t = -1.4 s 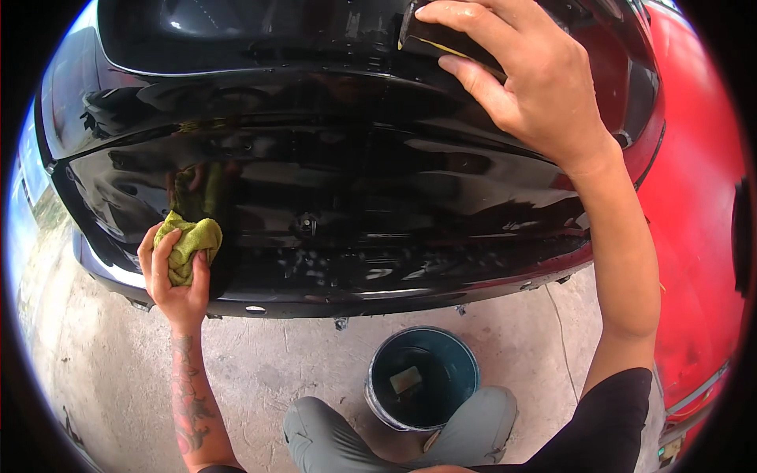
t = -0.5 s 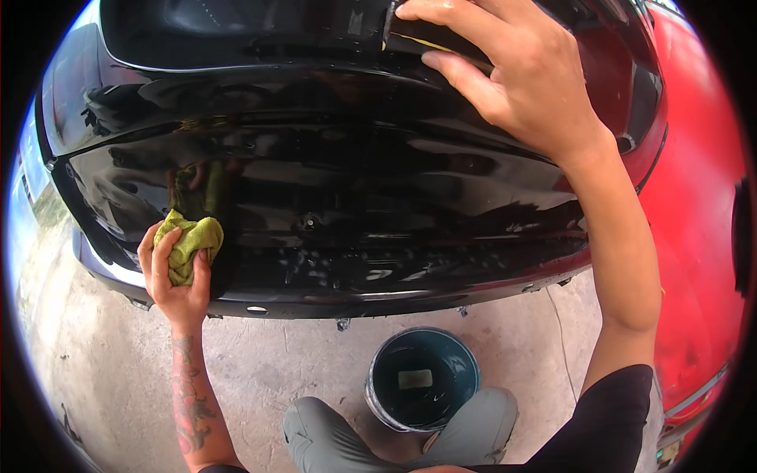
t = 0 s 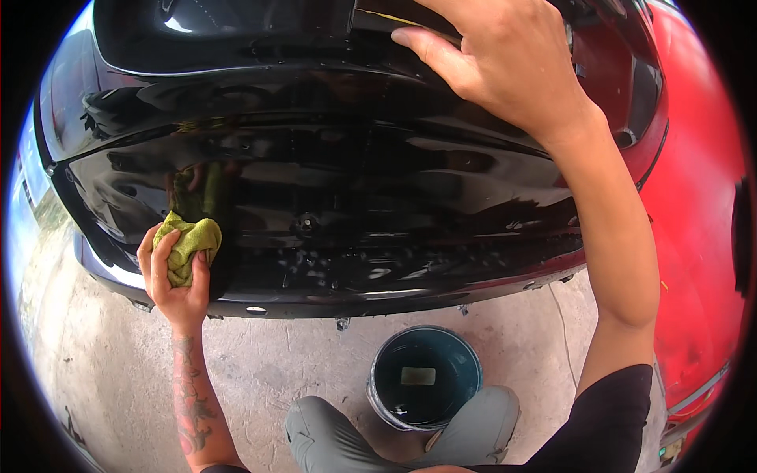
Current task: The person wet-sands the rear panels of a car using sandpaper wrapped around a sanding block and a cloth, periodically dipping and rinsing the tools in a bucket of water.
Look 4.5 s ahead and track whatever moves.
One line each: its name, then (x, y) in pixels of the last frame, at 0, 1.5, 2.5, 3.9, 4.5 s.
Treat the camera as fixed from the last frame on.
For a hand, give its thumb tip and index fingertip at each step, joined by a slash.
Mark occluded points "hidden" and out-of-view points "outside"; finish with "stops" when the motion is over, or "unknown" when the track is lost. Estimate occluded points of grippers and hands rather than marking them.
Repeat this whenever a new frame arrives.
sanding block wrapped in sandpaper: (405, 17) (440, 34) (425, 31) (405, 31) (402, 30)
right hand: (423, 33)/outside (438, 42)/outside (442, 42)/(418, 2) (436, 40)/(409, 0) (427, 36)/outside

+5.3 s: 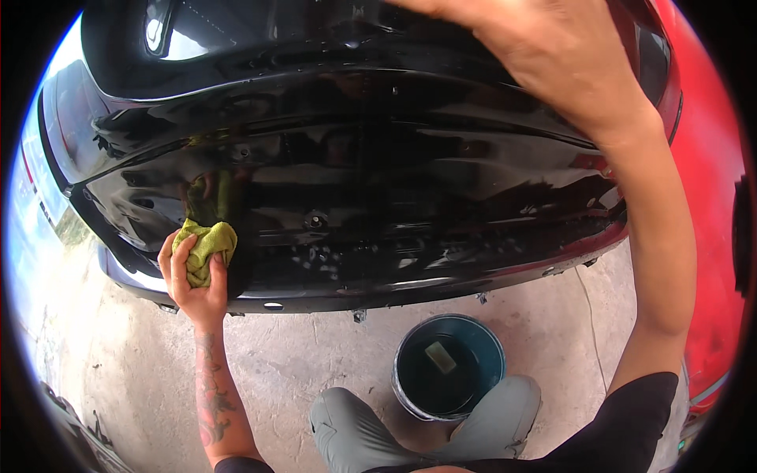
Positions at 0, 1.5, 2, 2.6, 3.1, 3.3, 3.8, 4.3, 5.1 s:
yellow-green cloth: (205, 250) (208, 250) (207, 250) (206, 250) (434, 352) (445, 360) (448, 366) (444, 369) (436, 377)
sanding block wrapped in sandpaper: hidden (401, 11) (393, 11) (472, 7) (470, 327) (474, 341) (482, 354) (466, 354) (466, 364)
left hand: (211, 252)/(194, 233) (211, 254)/(193, 233) (210, 254)/(192, 234) (206, 255)/(193, 235) (438, 359)/(429, 308) (460, 362)/(452, 317) (461, 366)/(454, 330) (458, 357)/(444, 338) (451, 362)/(441, 346)
right hand: outside (420, 21)/(364, 19) (422, 14)/(370, 19) (502, 5)/outside (467, 342)/(486, 305) (470, 351)/(476, 320) (472, 353)/(471, 330) (462, 356)/(461, 336) (456, 368)/(461, 343)

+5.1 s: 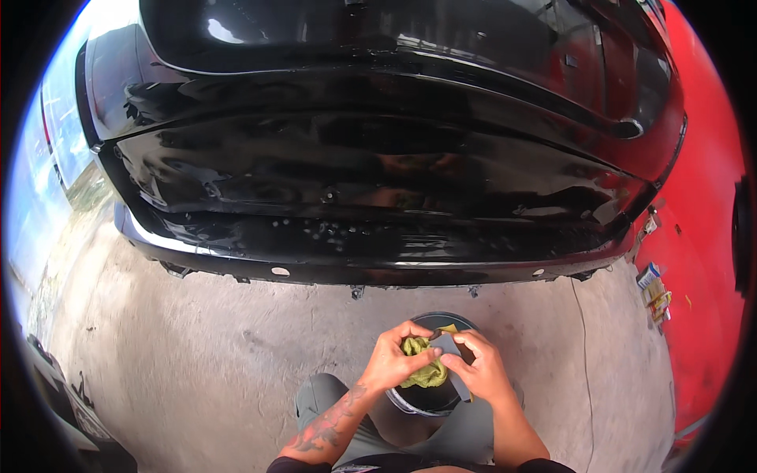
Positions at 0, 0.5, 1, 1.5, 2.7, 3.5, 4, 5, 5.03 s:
yellow-green cloth: (422, 362) (238, 230) (212, 216) stops
sanding block wrapped in sandpaper: (452, 352) (508, 104) (425, 14) (413, 18) (401, 20) (382, 30) (406, 25) (378, 34) (374, 32)
left hand: (438, 349)/(430, 333) (225, 223)/(211, 207) (201, 206)/(191, 195) stops
right hand: (442, 355)/(450, 332) (535, 120)/(506, 85) (443, 39)/(398, 32) (431, 30)/(389, 39) (430, 30)/(395, 36) (404, 33)/(371, 39) (431, 28)/(401, 31) (402, 26)/(372, 26) (400, 21)/(370, 21)

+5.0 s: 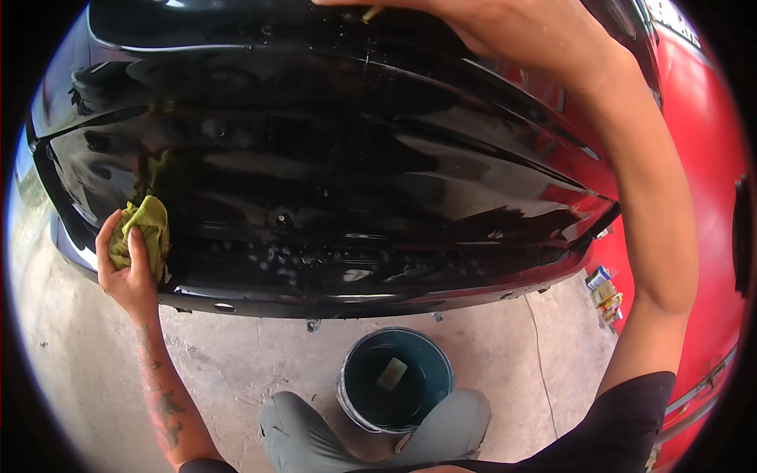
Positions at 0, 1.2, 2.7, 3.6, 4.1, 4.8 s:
sanding block wrapped in sandpaper: (374, 9) (402, 11) (406, 26) (417, 27) (403, 22) (636, 158)
right hand: (412, 2)/outside (432, 15)/(395, 9) (421, 9)/(382, 18) (419, 11)/(375, 16) (430, 12)/(393, 14) (624, 186)/(642, 152)

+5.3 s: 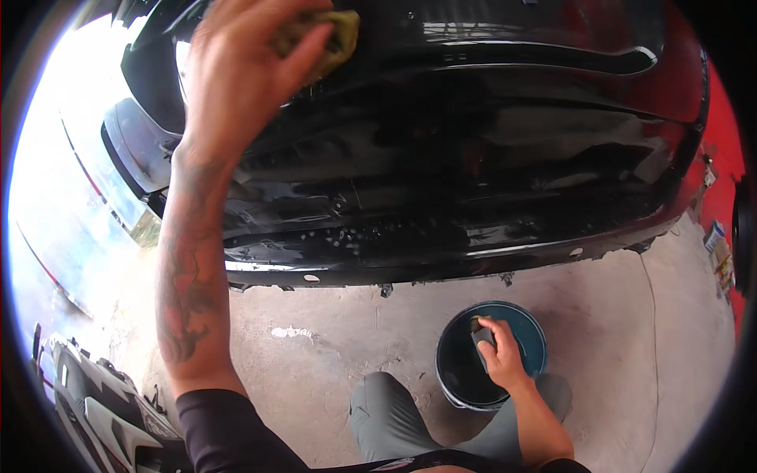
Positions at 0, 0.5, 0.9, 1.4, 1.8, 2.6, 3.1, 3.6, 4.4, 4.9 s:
yellow-green cloth: (322, 41) (222, 119) (247, 143) (252, 141) (224, 180) (246, 233) stops
sanding block wrapped in sandpaper: (484, 338) (502, 335) (509, 333) (505, 334) (508, 334) (509, 61) (326, 14) (321, 31) (318, 36) (304, 45)
left hand: (303, 32)/(307, 6) (204, 124)/(213, 105) (232, 134)/(280, 66) (234, 128)/(303, 65) (211, 177)/(225, 124) (231, 221)/(224, 217) stops
right hand: (483, 339)/(484, 318) (500, 336)/(502, 317) (505, 331)/(507, 312) (504, 333)/(505, 314) (503, 332)/(508, 312) (539, 80)/(491, 48) (353, 34)/(324, 42) (345, 40)/(319, 51) (337, 50)/(314, 59) (332, 52)/(312, 58)

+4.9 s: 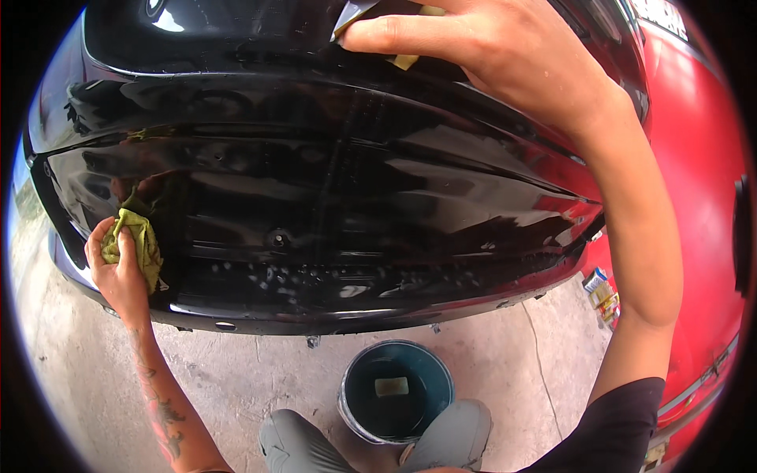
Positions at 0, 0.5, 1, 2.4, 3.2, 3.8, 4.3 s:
sanding block wrapped in sandpaper: (388, 17) (412, 23) (389, 17) (411, 27) (389, 28) (391, 31) (410, 25)
right hand: (417, 50)/(384, 39) (413, 48)/(382, 42) (413, 46)/(386, 40) (407, 54)/(386, 41) (417, 40)/(389, 36) (410, 46)/(391, 39) (431, 38)/(408, 21)

